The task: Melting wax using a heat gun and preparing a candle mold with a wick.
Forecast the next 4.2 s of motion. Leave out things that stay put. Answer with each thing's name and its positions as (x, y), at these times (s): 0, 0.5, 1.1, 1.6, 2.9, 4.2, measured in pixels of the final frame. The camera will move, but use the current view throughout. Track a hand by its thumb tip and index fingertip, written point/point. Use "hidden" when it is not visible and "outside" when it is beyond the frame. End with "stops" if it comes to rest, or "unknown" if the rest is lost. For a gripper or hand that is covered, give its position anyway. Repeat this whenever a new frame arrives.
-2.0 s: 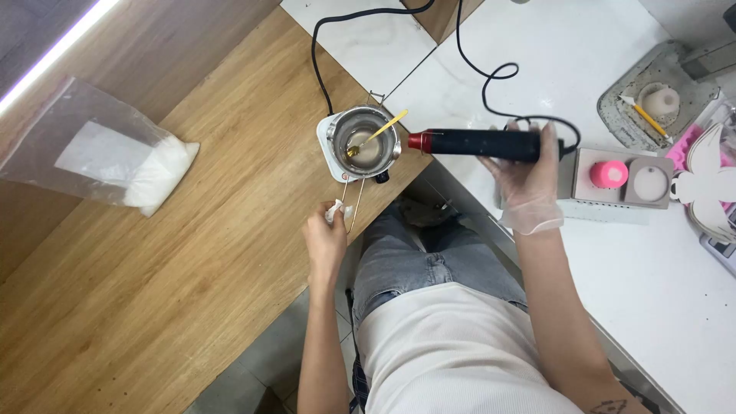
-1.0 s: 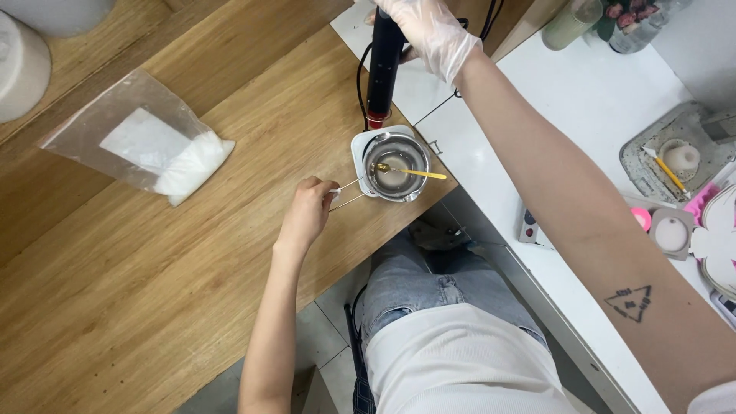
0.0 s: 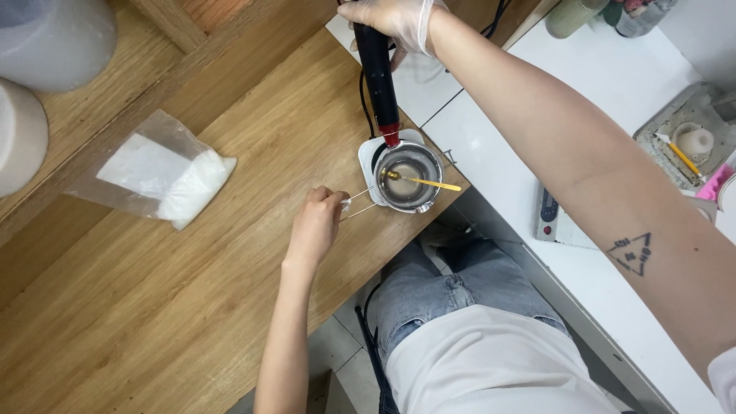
black heat gun with red nozzle: (377, 71) (368, 74) (363, 74) (354, 77) (333, 99) (328, 105)
right hand: (339, 11)/(355, 32) (327, 15)/(342, 40) (320, 17)/(334, 31) (309, 26)/(322, 25) (278, 67)/(300, 73) (271, 82)/(294, 83)

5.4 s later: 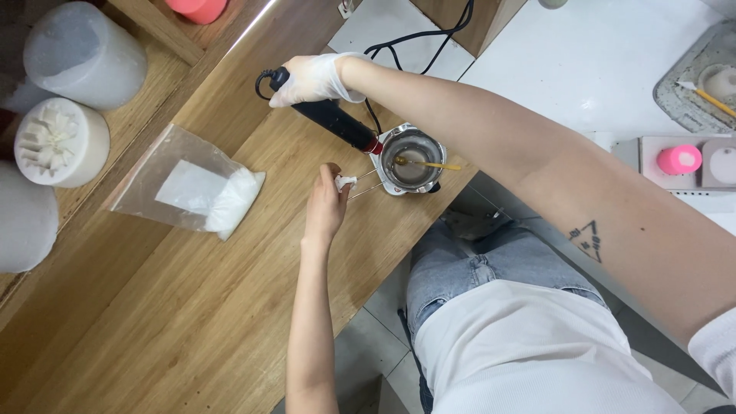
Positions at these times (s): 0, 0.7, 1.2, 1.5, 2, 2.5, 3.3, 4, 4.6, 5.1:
black heat gun with red nozzle: (328, 115) (355, 75) (372, 57) (370, 60) (384, 50) (404, 47) (416, 47) (468, 46) (462, 57) (478, 71)
steel melting pot with wire handle: (412, 160) (410, 156) (409, 153) (408, 153) (408, 152) (406, 153) (403, 153) (390, 148) stops
crumpled white tissue: (345, 182) (344, 188) (346, 187) (344, 188) (344, 188) (344, 190) (345, 193) (344, 203) (346, 205) (349, 208)
left hand: (350, 183)/(336, 169) (351, 188)/(337, 174) (351, 189)/(339, 175) (350, 190)/(338, 175) (349, 189)/(339, 175) (350, 191)/(342, 177) (349, 194)/(347, 184) (346, 205)/(345, 195) (347, 206)/(345, 200) (352, 208)/(350, 202)
right hand: (274, 105)/(298, 105) (304, 45)/(320, 50) (331, 14)/(347, 25) (331, 8)/(345, 19) outside/(359, 9) outside/(385, 8) outside/(405, 5) outside/(486, 1) outside/(478, 16) (522, 10)/(506, 29)

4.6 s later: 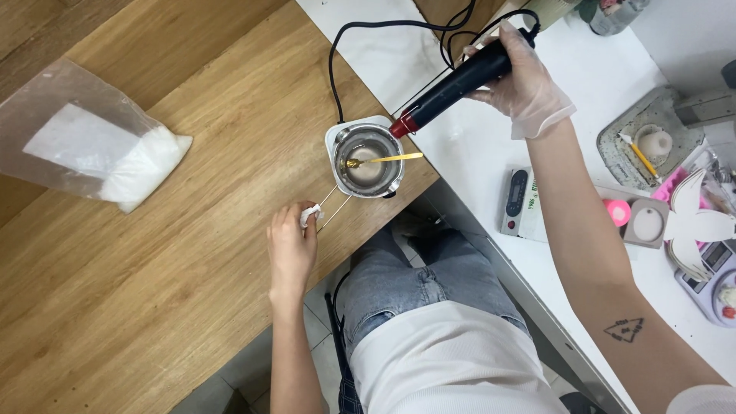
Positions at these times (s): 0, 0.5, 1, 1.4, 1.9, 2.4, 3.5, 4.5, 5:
black heat gun with red nozzle: (462, 82) (476, 102) (474, 107) (467, 105) (451, 105) (450, 105) (435, 100) (417, 98) (429, 103)
right hand: (507, 24)/(487, 44) (534, 53)/(512, 66) (532, 66)/(511, 76) (527, 59)/(505, 70) (485, 65)/(478, 65) (470, 73)/(467, 64) (449, 69)/(450, 62) (424, 64)/(426, 60) (429, 71)/(433, 68)

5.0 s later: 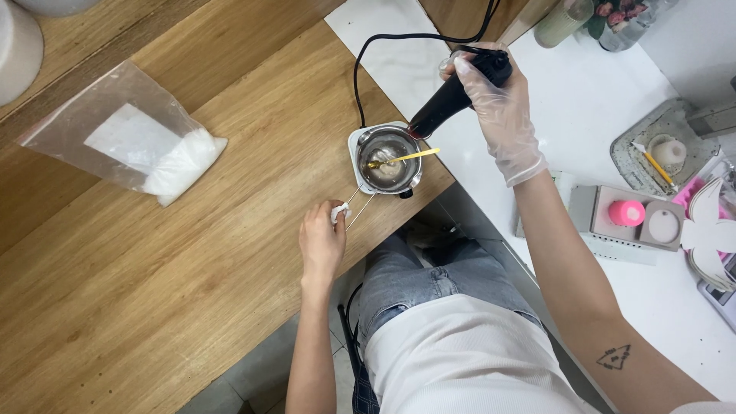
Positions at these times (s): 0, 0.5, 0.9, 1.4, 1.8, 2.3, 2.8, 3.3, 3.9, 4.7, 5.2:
black heat gun with red nozzle: (457, 94) (467, 102) (495, 109) (487, 116) (493, 110) (488, 110) (480, 112) (456, 131) (446, 135) (442, 133) (436, 134)
steel melting pot with wire handle: (388, 159) (388, 160) (389, 157) (390, 157) (390, 155) (390, 155) (388, 154) (387, 156) (384, 144) stops
crumpled white tissue: (339, 212) (340, 212) (340, 211) (342, 210) (341, 208) (342, 209) (343, 211) (339, 208) (321, 166) (323, 149) (320, 145)
left hand: (340, 213)/(339, 205) (341, 213)/(340, 205) (341, 212)/(340, 204) (343, 211)/(342, 205) (342, 210)/(342, 204) (342, 210)/(341, 204) (342, 212)/(342, 205) (341, 209)/(340, 204) (319, 167)/(319, 162) (321, 149)/(324, 144) (319, 149)/(316, 123)
right hand: (457, 64)/(460, 63) (471, 70)/(473, 70) (515, 75)/(513, 72) (490, 86)/(495, 85) (524, 72)/(520, 70) (516, 73)/(511, 74) (536, 76)/(520, 83) (509, 95)/(485, 108) (497, 111)/(472, 123) (483, 119)/(471, 128) (475, 122)/(466, 130)

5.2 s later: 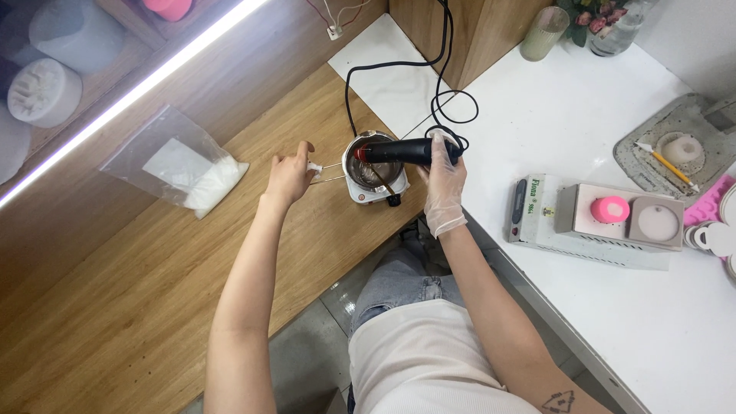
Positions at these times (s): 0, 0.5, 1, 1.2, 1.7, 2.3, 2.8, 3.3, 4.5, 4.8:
black heat gun with red nozzle: (407, 151) (405, 151) (405, 149) (405, 145) (460, 193) (461, 197) (463, 200) (466, 202) (471, 194) (470, 194)
crumpled white tissue: (314, 169) (311, 168) (310, 161) (309, 173) (360, 224) (387, 225) (394, 226) (401, 225) stops
left hand: (313, 173)/(310, 151) (311, 169)/(309, 161) (310, 163)/(308, 155) (312, 177)/(307, 167) (364, 222)/(358, 223) (390, 221)/(384, 224) (398, 220)/(393, 223) (404, 220)/(399, 223) stops
right hand: (437, 137)/(440, 145) (436, 135)/(438, 145) (430, 133)/(431, 137) (426, 134)/(430, 122) (515, 184)/(497, 186) (519, 196)/(497, 195) (522, 202)/(500, 200) (523, 208)/(502, 203) (529, 202)/(506, 197) (527, 202)/(504, 196)

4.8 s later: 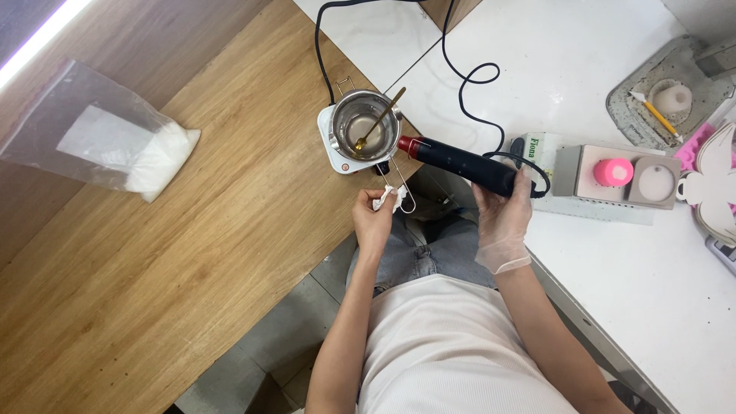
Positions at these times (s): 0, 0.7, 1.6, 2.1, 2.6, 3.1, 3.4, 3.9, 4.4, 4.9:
black heat gun with red nozzle: (463, 163) (462, 161) (458, 170) (456, 169) (451, 172) (463, 161) (467, 155) (478, 138) (446, 105) (432, 93)
crumpled white tissue: (389, 197) (388, 197) (395, 193) (394, 193) (394, 193) (393, 193) (393, 195) (388, 201) (332, 200) (302, 156)
left hand: (392, 193)/(386, 196) (392, 191)/(386, 196) (398, 187)/(391, 191) (397, 187)/(391, 192) (397, 188)/(391, 192) (396, 188)/(391, 192) (396, 189)/(390, 193) (390, 195)/(384, 200) (339, 195)/(329, 192) (306, 158)/(303, 150)
right hand: (526, 170)/(499, 163) (526, 168)/(501, 163) (515, 177)/(500, 168) (513, 175)/(497, 167) (509, 175)/(494, 166) (523, 165)/(507, 156) (528, 157)/(511, 150) (541, 138)/(518, 133) (489, 85)/(476, 83) (475, 72)/(467, 74)

